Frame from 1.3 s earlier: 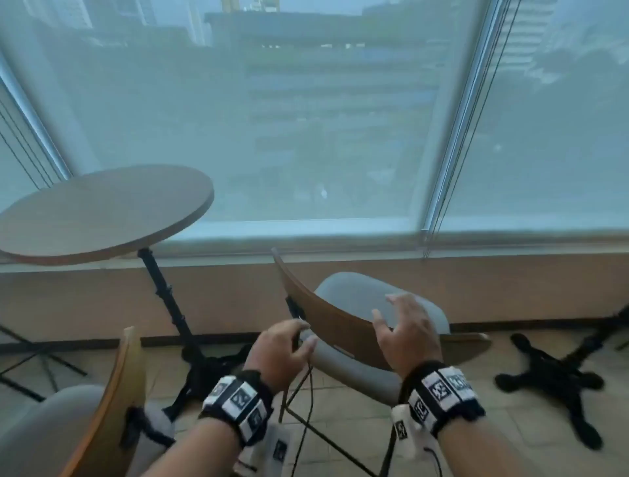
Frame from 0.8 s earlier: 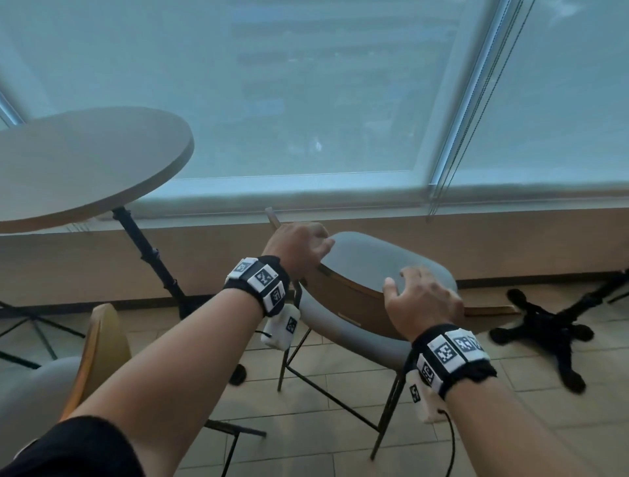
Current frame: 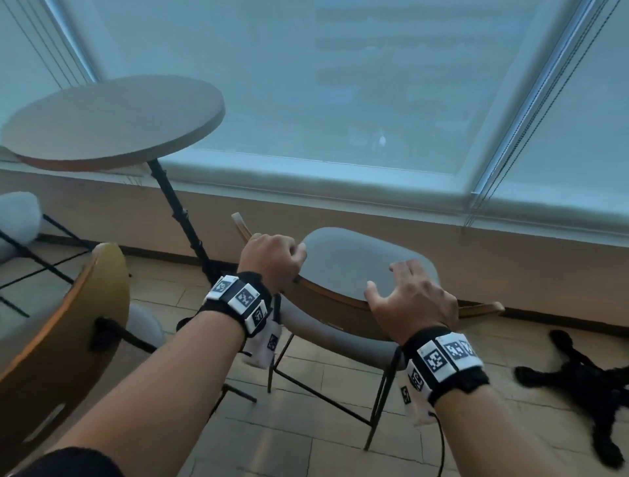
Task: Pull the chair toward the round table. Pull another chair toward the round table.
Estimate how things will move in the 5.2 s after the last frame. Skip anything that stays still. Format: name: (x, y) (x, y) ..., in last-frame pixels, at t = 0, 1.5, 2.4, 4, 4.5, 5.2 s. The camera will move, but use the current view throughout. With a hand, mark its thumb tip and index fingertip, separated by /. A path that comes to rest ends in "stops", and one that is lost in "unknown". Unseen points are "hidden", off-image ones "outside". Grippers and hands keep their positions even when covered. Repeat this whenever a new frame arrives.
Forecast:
grey stool with wooden backrest: (354, 295) (356, 255) (344, 246) (313, 251) stops
grey stool with wooden backrest: (69, 359) (69, 359) (69, 359) (69, 359) (25, 382) outside
left hand: (302, 244)/(288, 269) (367, 221)/(367, 244) (383, 192)/(384, 216) unknown
right hand: (372, 280)/(393, 272) (402, 199)/(395, 200) (389, 175)/(382, 179) unknown

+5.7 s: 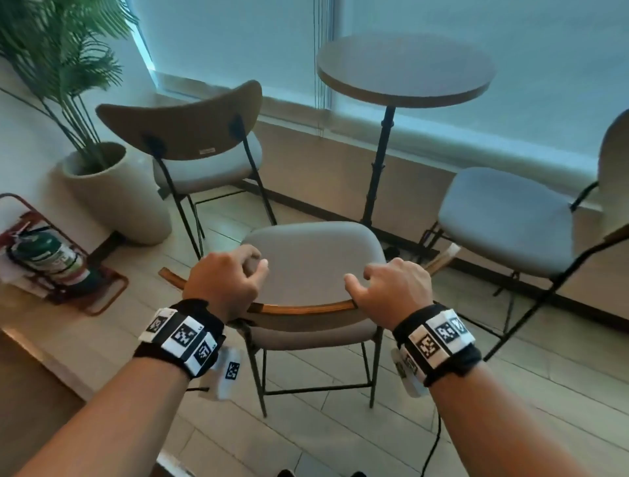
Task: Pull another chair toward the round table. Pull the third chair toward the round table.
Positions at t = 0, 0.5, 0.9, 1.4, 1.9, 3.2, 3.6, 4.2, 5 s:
grey stool with wooden backrest: (313, 290) (319, 278) (317, 270) (320, 268) (322, 269) (329, 265) stops
grey stool with wooden backrest: (204, 162) (204, 162) (204, 162) (204, 162) (204, 162) (204, 162) (204, 162) (204, 162) (204, 149)
left hand: (264, 257)/(262, 257) (252, 223)/(250, 229) (240, 202)/(238, 208) (254, 201)/(252, 205) (256, 203)/(253, 207) unknown
right hand: (348, 269)/(373, 294) (320, 260)/(339, 287) (307, 238)/(331, 245) (317, 233)/(339, 243) (320, 238)/(342, 262) unknown

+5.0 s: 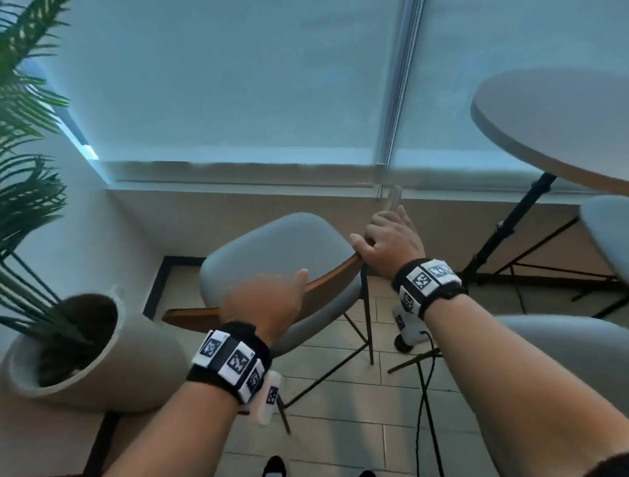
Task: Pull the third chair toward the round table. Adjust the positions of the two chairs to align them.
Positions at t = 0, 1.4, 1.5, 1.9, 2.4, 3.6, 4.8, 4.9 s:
grey stool with wooden backrest: (568, 369) (568, 369) (568, 369) (568, 369) (568, 369) (568, 369) (574, 409) (571, 409)
grey stool with wooden backrest: (283, 280) (305, 284) (308, 274) (320, 269) (327, 247) (338, 239) (348, 242) (346, 242)
left hand: (307, 272)/(278, 307) (243, 224)/(240, 211) (246, 210)/(240, 202) (268, 210)/(263, 203) (277, 194)/(283, 189) (270, 339)/(271, 334) (405, 292)/(403, 266) (403, 292)/(401, 266)
right hand: (354, 234)/(365, 250) (283, 286)/(296, 322) (277, 271)/(288, 309) (264, 256)/(284, 279) (281, 219)/(300, 215) (355, 419)/(367, 435) (464, 327)/(502, 325) (463, 329)/(498, 325)

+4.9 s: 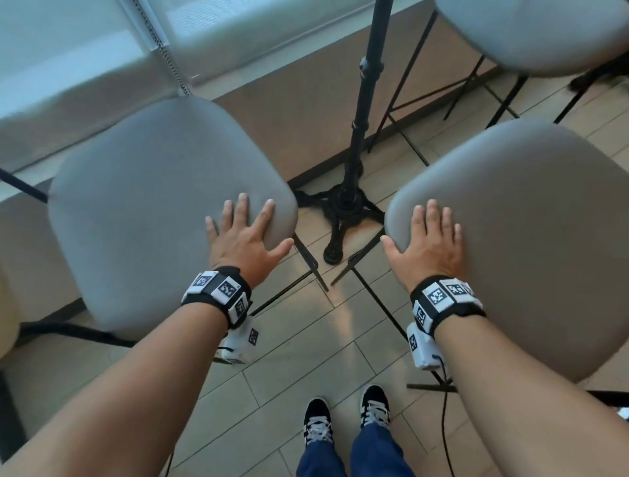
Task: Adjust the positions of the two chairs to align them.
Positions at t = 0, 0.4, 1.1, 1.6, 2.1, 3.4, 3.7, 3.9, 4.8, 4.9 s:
grey stool with wooden backrest: (539, 33) (539, 33) (539, 33) (539, 33) (539, 33) (539, 33) (539, 33) (539, 33) (539, 13) (538, 15)
grey stool with wooden backrest: (521, 248) (519, 255) (517, 259) (529, 259) (509, 269) (509, 269) (509, 269) (509, 269) (514, 271) (519, 271)
grey stool with wooden backrest: (165, 213) (159, 216) (158, 215) (158, 218) (184, 230) stops
left hand: (291, 237)/(270, 200) (281, 243)/(262, 207) (280, 240)/(262, 207) (280, 246)/(263, 210) unknown
right hand: (387, 236)/(421, 205) (381, 250)/(413, 219) stops

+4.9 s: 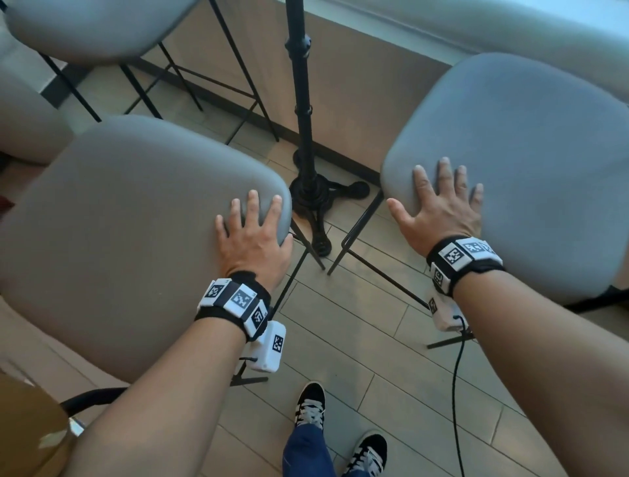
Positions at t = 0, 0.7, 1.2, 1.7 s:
left hand: (290, 235)/(276, 194) (288, 237)/(277, 208) stops

